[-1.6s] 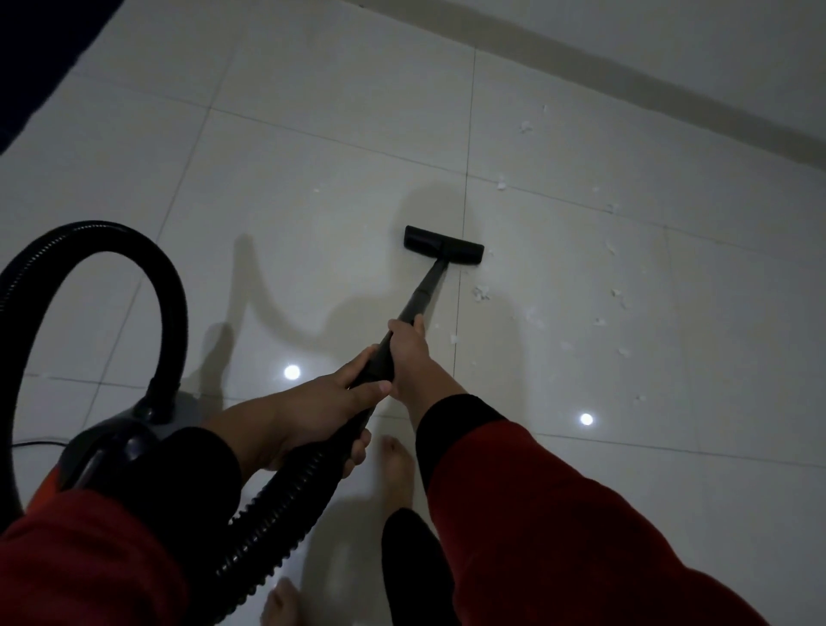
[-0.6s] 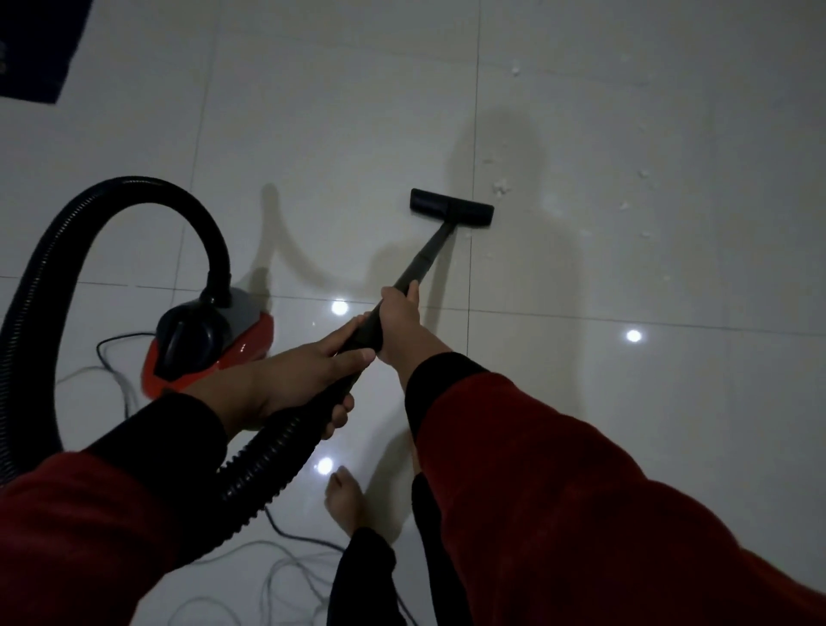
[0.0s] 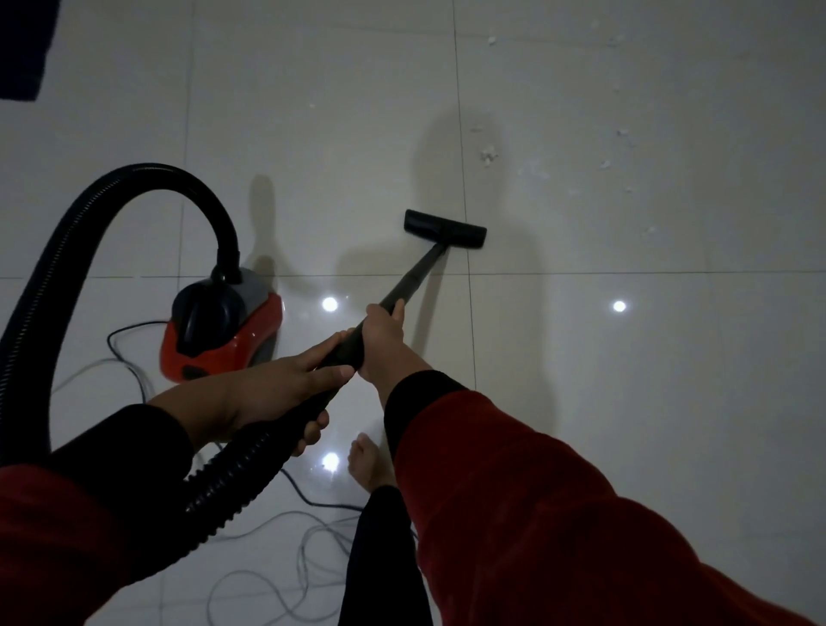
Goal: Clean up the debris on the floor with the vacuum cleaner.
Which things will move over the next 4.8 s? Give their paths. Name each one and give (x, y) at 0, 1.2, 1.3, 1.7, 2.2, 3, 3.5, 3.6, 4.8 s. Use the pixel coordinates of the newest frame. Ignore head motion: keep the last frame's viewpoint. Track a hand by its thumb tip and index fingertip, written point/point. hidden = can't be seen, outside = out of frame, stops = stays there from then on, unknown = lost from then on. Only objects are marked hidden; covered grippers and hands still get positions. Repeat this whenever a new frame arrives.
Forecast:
black vacuum tube with floor nozzle and hose: (399, 294) (470, 311) (483, 291) (521, 210) (527, 128) outside outside outside outside
left hand: (356, 369)/(359, 322) (459, 373)/(459, 336) (473, 351)/(469, 314) (527, 268)/(508, 239) (537, 165)/(523, 144) outside outside outside outside
right hand: (368, 312)/(399, 297) (454, 322)/(477, 310) (464, 306)/(485, 294) (498, 237)/(510, 223) (505, 154)/(517, 145) (482, 6)/(497, 7) outside outside outside

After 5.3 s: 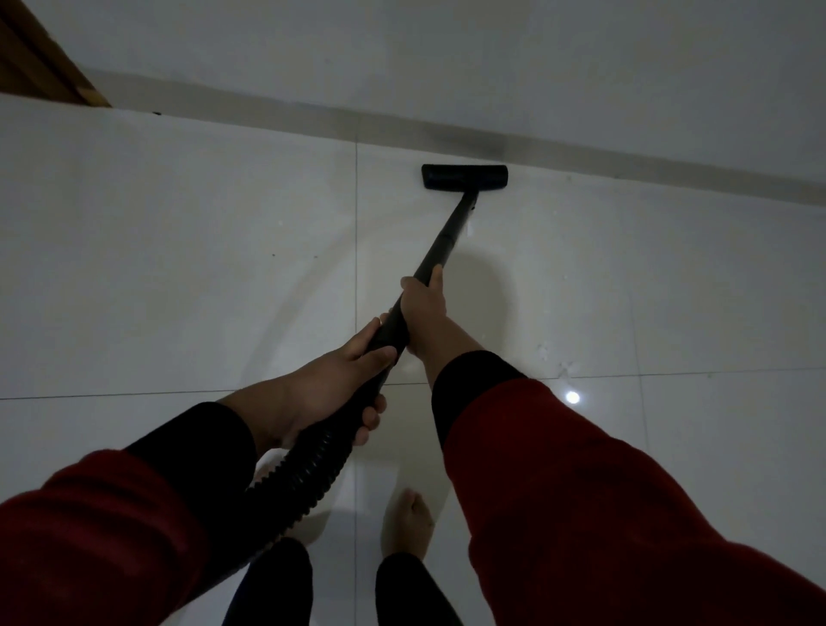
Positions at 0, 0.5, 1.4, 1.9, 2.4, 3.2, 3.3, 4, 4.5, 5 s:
black vacuum tube with floor nozzle and hose: (429, 266) (485, 335) (500, 471) (515, 601) outside outside outside outside outside outside
left hand: (398, 345)/(392, 302) (466, 438)/(459, 391) (482, 609)/(466, 534) outside outside outside outside outside outside outside
right hand: (401, 287)/(433, 267) (451, 350)/(477, 323) (468, 470)/(496, 432) (475, 589)/(502, 535) outside outside outside outside outside outside

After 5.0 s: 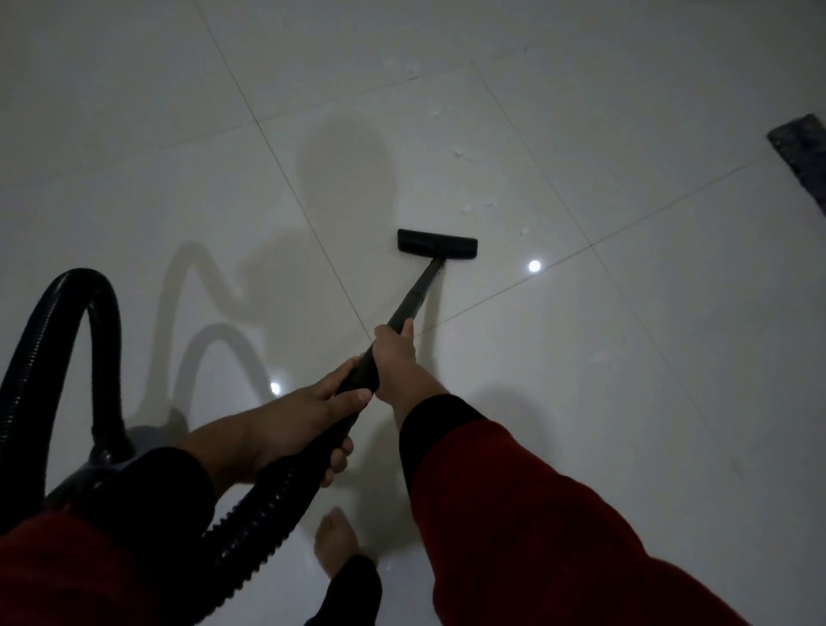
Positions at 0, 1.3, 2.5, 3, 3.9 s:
black vacuum tube with floor nozzle and hose: (403, 315) (525, 311) (481, 164) (484, 114) (409, 10)
left hand: (373, 388)/(372, 349) (524, 368)/(505, 335) (485, 193)/(466, 179) (500, 138)/(479, 117) (418, 20)/(399, 13)
right hand: (381, 331)/(410, 316) (501, 324)/(520, 313) (464, 192)/(479, 186) (471, 147)/(482, 140) (400, 46)/(412, 44)

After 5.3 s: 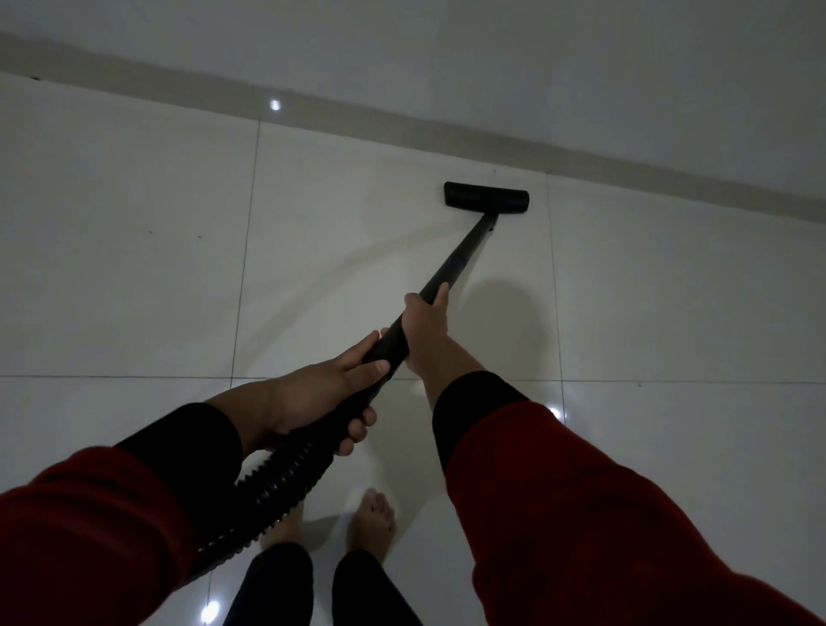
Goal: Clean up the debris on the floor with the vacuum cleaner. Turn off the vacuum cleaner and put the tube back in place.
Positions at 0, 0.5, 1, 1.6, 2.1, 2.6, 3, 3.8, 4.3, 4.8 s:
black vacuum tube with floor nozzle and hose: (436, 285) (443, 251) (484, 348) (427, 606) outside outside outside outside outside outside
left hand: (390, 361)/(385, 321) (409, 311)/(406, 280) (443, 431)/(438, 385) outside outside outside outside unknown
right hand: (405, 301)/(440, 283) (422, 266)/(456, 250) (454, 356)/(473, 339) (394, 584)/(424, 549) outside outside outside outside unknown

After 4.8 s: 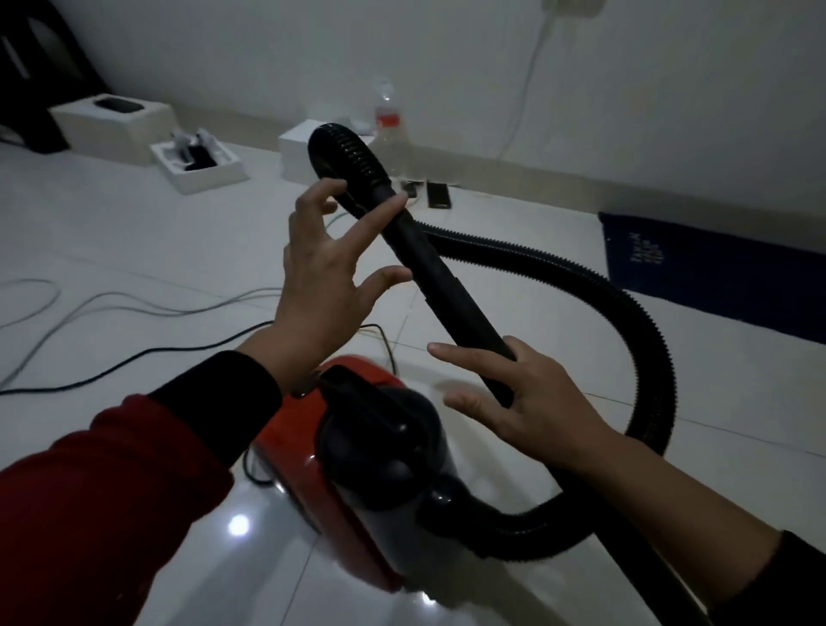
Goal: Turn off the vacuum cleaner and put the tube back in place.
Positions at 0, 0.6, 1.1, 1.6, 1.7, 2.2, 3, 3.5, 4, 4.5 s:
black vacuum tube with floor nozzle and hose: (510, 381) (420, 391) (430, 389) (433, 401) (433, 400) (481, 369) outside outside (748, 63) (708, 152)
red and black canister vacuum cleaner: (361, 465) (361, 465) (361, 465) (361, 465) (361, 465) (393, 453) (666, 125) (678, 49) (685, 147) (659, 216)
left hand: (409, 264)/(396, 199) (313, 404)/(313, 373) (311, 405)/(317, 388) (327, 400)/(313, 362) (338, 381)/(314, 354) (390, 368)/(376, 346) outside outside (710, 81)/(678, 90) (686, 173)/(659, 177)
right hand: (450, 402)/(433, 343) (389, 432)/(356, 384) (396, 428)/(376, 391) (396, 429)/(368, 380) (397, 431)/(366, 373) (444, 405)/(422, 361) outside outside (752, 83)/(726, 69) (720, 174)/(695, 158)

